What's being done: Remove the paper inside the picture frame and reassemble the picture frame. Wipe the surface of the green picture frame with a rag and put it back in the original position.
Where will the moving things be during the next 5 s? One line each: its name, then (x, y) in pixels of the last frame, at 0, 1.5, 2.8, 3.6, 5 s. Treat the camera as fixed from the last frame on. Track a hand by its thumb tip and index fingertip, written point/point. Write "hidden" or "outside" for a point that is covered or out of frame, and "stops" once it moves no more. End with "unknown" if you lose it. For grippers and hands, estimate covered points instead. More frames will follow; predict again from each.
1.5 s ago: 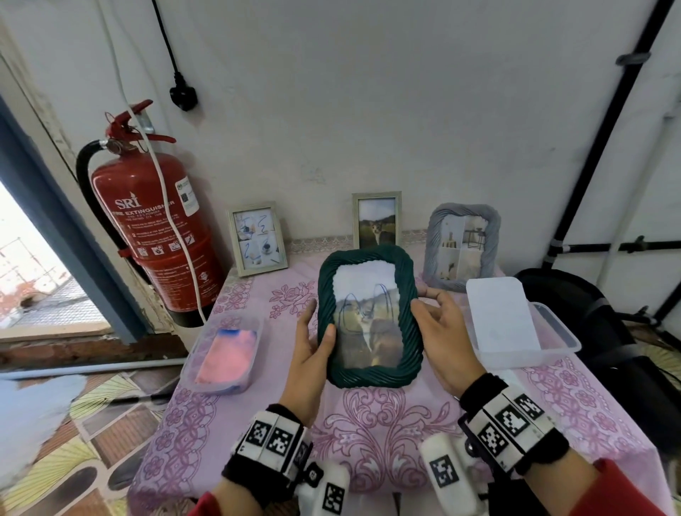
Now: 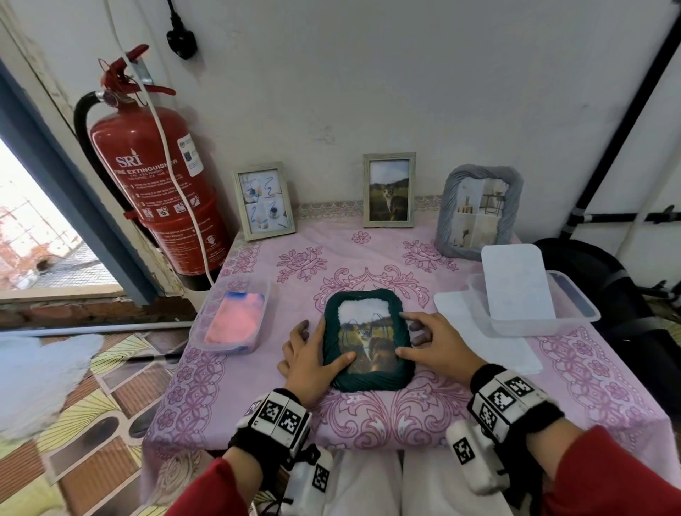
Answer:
pink rag: (235, 319) (236, 279) (370, 326) (350, 320) (387, 332)
left hand: (355, 352)/(329, 314) (235, 293)/(238, 271) (361, 351)/(347, 291) (344, 376)/(337, 303) (344, 375)/(337, 304)
right hand: (398, 350)/(399, 313) (396, 351)/(397, 305) (402, 340)/(400, 308) (356, 326)/(348, 316) (406, 331)/(381, 326)

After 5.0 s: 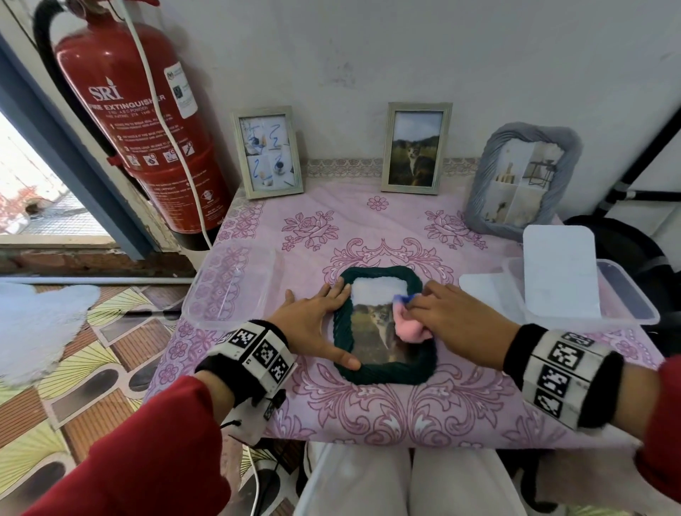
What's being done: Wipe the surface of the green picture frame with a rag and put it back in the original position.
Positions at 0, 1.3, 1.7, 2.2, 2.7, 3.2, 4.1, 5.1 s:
pink rag: (410, 321) (364, 314) (391, 358) (377, 302) (394, 313) (381, 322) (384, 323) (379, 314)
left hand: (356, 364)/(350, 282) (355, 363)/(350, 282) (355, 363)/(348, 282) (356, 364)/(350, 284) (356, 362)/(350, 282) (356, 364)/(348, 283) (356, 361)/(348, 282) (367, 306)/(357, 290)
right hand: (428, 318)/(399, 311) (383, 322)/(355, 301) (421, 367)/(377, 353) (393, 317)/(367, 288) (409, 297)/(391, 284) (390, 315)/(384, 298) (419, 334)/(414, 287) (418, 334)/(415, 289)

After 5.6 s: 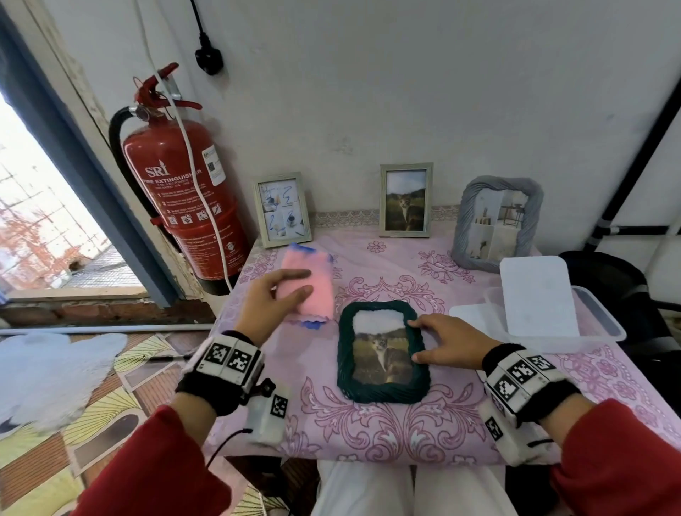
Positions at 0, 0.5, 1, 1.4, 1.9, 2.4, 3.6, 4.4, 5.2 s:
green picture frame: (382, 351) (382, 351) (382, 351) (382, 351) (382, 351) (382, 351) (392, 322) (386, 291) (354, 237)
pink rag: (308, 285) (248, 310) (260, 322) (265, 322) (256, 326) stops
left hand: (307, 287)/(309, 272) (244, 323)/(253, 294) (256, 336)/(259, 305) (264, 329)/(262, 299) (276, 289)/(274, 271) (348, 328)/(335, 309) (365, 313)/(352, 286) (358, 277)/(347, 247) (328, 230)/(322, 208)
right hand: (411, 356)/(407, 320) (411, 356)/(407, 321) (411, 356)/(407, 321) (411, 355)/(408, 322) (411, 356)/(408, 321) (409, 345)/(408, 321) (423, 307)/(427, 285) (421, 279)/(426, 254) (377, 239)/(388, 206)

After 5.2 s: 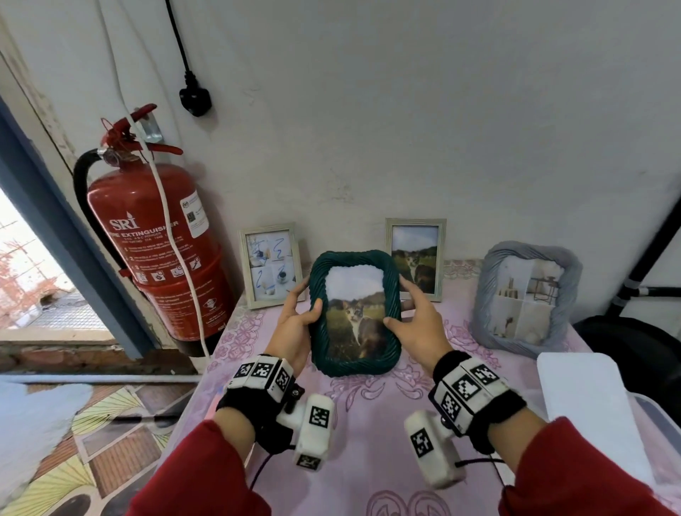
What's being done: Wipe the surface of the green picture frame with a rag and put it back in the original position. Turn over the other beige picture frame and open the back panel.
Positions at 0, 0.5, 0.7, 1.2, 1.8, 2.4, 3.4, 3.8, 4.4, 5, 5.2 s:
green picture frame: (355, 313) (343, 286) (342, 287) (343, 299) stops
beige picture frame with blue scribbles: (271, 265) (271, 265) (271, 265) (271, 265) (271, 265) (271, 265) (257, 233) (240, 215) (328, 307) (414, 434) (418, 440)
left hand: (324, 303)/(318, 277) (316, 282)/(311, 258) (313, 284)/(308, 259) (311, 297)/(305, 275) (276, 280)/(274, 263) (241, 224)/(241, 212) (240, 201)/(239, 191) (209, 164)/(211, 153) (280, 215)/(294, 201) (364, 343)/(365, 317) (369, 381)/(359, 340)
right hand: (384, 317)/(397, 275) (371, 295)/(381, 256) (369, 295)/(378, 257) (371, 307)/(377, 269) (356, 265)/(358, 235) (293, 209)/(292, 202) (284, 195)/(279, 187) (274, 152)/(271, 145) (390, 249)/(382, 221) (463, 377)/(452, 353) (465, 387)/(457, 366)

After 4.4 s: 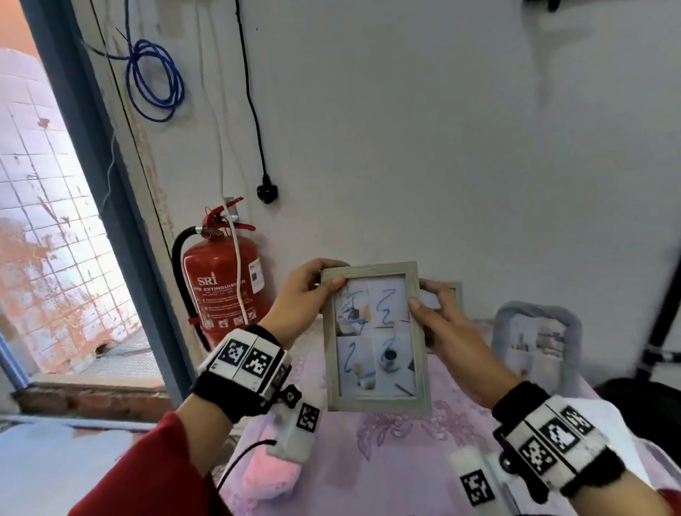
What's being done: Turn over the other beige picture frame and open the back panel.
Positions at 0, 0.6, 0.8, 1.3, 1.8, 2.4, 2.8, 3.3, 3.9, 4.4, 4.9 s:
beige picture frame with blue scribbles: (375, 337) (439, 446) (444, 456) (438, 428) (427, 428) (420, 450) (420, 485) (424, 499) stops
brown back panel with stand: hidden hidden hidden hidden (443, 434) (420, 451) (420, 486) (424, 498) stops
left hand: (341, 277)/(350, 268) (397, 372)/(398, 351) (402, 405)/(393, 372) (487, 472)/(475, 428) (425, 432)/(415, 397) (378, 443)/(374, 418) (377, 487)/(379, 455) (388, 493)/(372, 454) (391, 483)/(374, 461) (390, 473)/(373, 457) (391, 471)/(374, 455)
right hand: (416, 300)/(410, 282) (474, 401)/(466, 384) (478, 413)/(471, 397) (477, 407)/(469, 401) (469, 436)/(460, 403) (468, 467)/(458, 442) (464, 498)/(457, 468) (461, 497)/(462, 467) (444, 491)/(452, 454) (447, 485)/(454, 458) (446, 480)/(452, 459)

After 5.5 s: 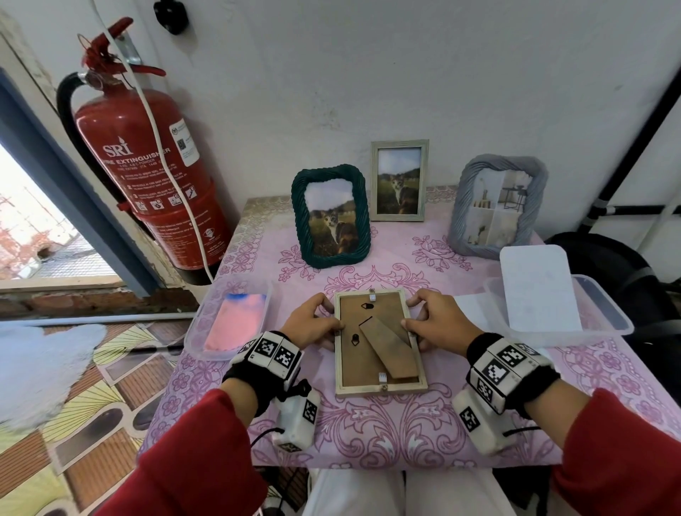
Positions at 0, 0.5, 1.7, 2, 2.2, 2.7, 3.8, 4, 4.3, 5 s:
beige picture frame with blue scribbles: (378, 342) (378, 341) (378, 341) (377, 341) (378, 341) (379, 341) (378, 341) (377, 343) (381, 342) (392, 347)
left hand: (339, 323)/(331, 313) (341, 323)/(331, 314) (373, 398)/(386, 368) (373, 399)/(380, 368) (372, 398)/(376, 367) (370, 398)/(366, 378) (366, 379)/(366, 371) (344, 337)/(345, 315) (349, 351)/(343, 322) (368, 344)/(353, 320)
right hand: (404, 322)/(408, 307) (406, 319)/(411, 306) (366, 296)/(383, 290) (366, 299)/(382, 291) (375, 296)/(383, 290) (380, 295)/(381, 289) (402, 302)/(386, 291) (396, 315)/(387, 304) (381, 344)/(398, 329) (387, 349)/(404, 330)

